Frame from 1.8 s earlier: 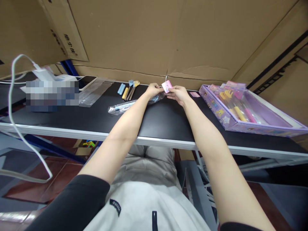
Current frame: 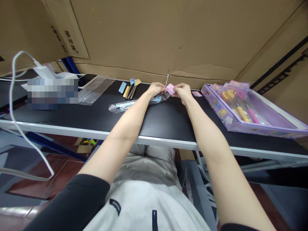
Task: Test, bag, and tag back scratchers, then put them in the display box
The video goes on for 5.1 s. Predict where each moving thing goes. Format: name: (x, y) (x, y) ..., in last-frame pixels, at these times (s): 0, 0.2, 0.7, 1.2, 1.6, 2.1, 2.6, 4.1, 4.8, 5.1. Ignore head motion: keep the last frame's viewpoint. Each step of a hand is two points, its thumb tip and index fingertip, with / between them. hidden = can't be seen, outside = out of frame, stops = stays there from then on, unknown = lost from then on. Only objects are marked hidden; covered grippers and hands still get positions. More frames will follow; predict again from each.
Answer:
pink paper tag: (170, 89) (171, 87) (171, 89) (168, 91) (169, 91) (170, 93) (169, 93) (165, 93) (174, 90) (171, 81)
blue back scratcher in clear bag: (138, 103) (138, 103) (138, 103) (138, 102) (138, 102) (139, 103) (139, 103) (139, 102) (153, 99) (153, 96)
right hand: (172, 90)/(174, 87) (172, 89)/(176, 85) (172, 89)/(175, 86) (169, 91)/(172, 87) (169, 90)/(171, 90) (168, 92)/(173, 90) (167, 91)/(171, 90) (167, 95)/(168, 91) (177, 89)/(176, 88) (174, 83)/(173, 81)

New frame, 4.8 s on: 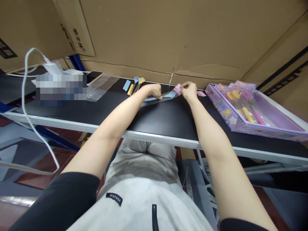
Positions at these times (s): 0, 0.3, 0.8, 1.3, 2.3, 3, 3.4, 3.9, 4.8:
pink paper tag: (178, 90) (175, 80) (128, 54) (124, 58) (132, 70) (229, 41) hidden hidden hidden
blue back scratcher in clear bag: (156, 98) (157, 94) (143, 77) (144, 75) (153, 82) (251, 60) (238, 103) hidden hidden
left hand: (159, 101)/(159, 98) (158, 95)/(157, 93) (143, 73)/(142, 71) (144, 68)/(142, 70) (158, 80)/(158, 79) (163, 90)/(162, 91) (163, 91)/(162, 93) (162, 98)/(162, 96) (127, 87)/(128, 87)
right hand: (180, 88)/(180, 88) (178, 83)/(177, 80) (156, 94)/(157, 96) (160, 93)/(159, 96) (160, 91)/(159, 81) (257, 80)/(260, 64) (234, 114)/(237, 108) (205, 93)/(206, 93) (172, 99)/(171, 95)

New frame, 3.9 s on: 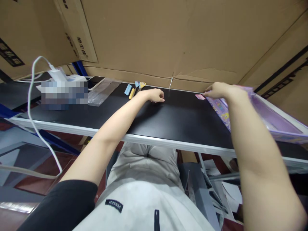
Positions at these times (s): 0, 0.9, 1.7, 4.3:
yellow-claw metal back scratcher: (140, 89) (140, 89) (140, 89) (146, 91)
left hand: (162, 101)/(162, 100) (128, 91)/(128, 91) (136, 94)/(137, 93) unknown
right hand: (204, 96)/(205, 96) (172, 103)/(171, 99) (147, 97)/(142, 92) (151, 93)/(146, 91)

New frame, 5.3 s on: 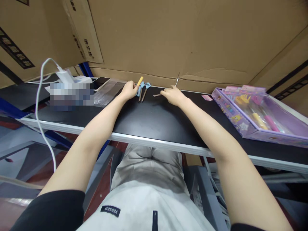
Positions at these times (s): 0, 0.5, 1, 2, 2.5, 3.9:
yellow handle grip: (139, 82) (150, 92) (150, 90) (154, 93) (149, 88) (155, 93)
yellow-claw metal back scratcher: (167, 94) (179, 95) (181, 95) (181, 99) (179, 91) (176, 94)
left hand: (138, 87)/(136, 89) (145, 94)/(146, 93) (147, 90)/(147, 90) (150, 93)/(151, 93) (148, 89)/(146, 89) (151, 94)/(150, 95)
right hand: (166, 94)/(161, 95) (172, 96)/(166, 94) (172, 95)/(167, 93) (168, 97)/(165, 99) (175, 91)/(174, 93) (171, 94)/(171, 99)

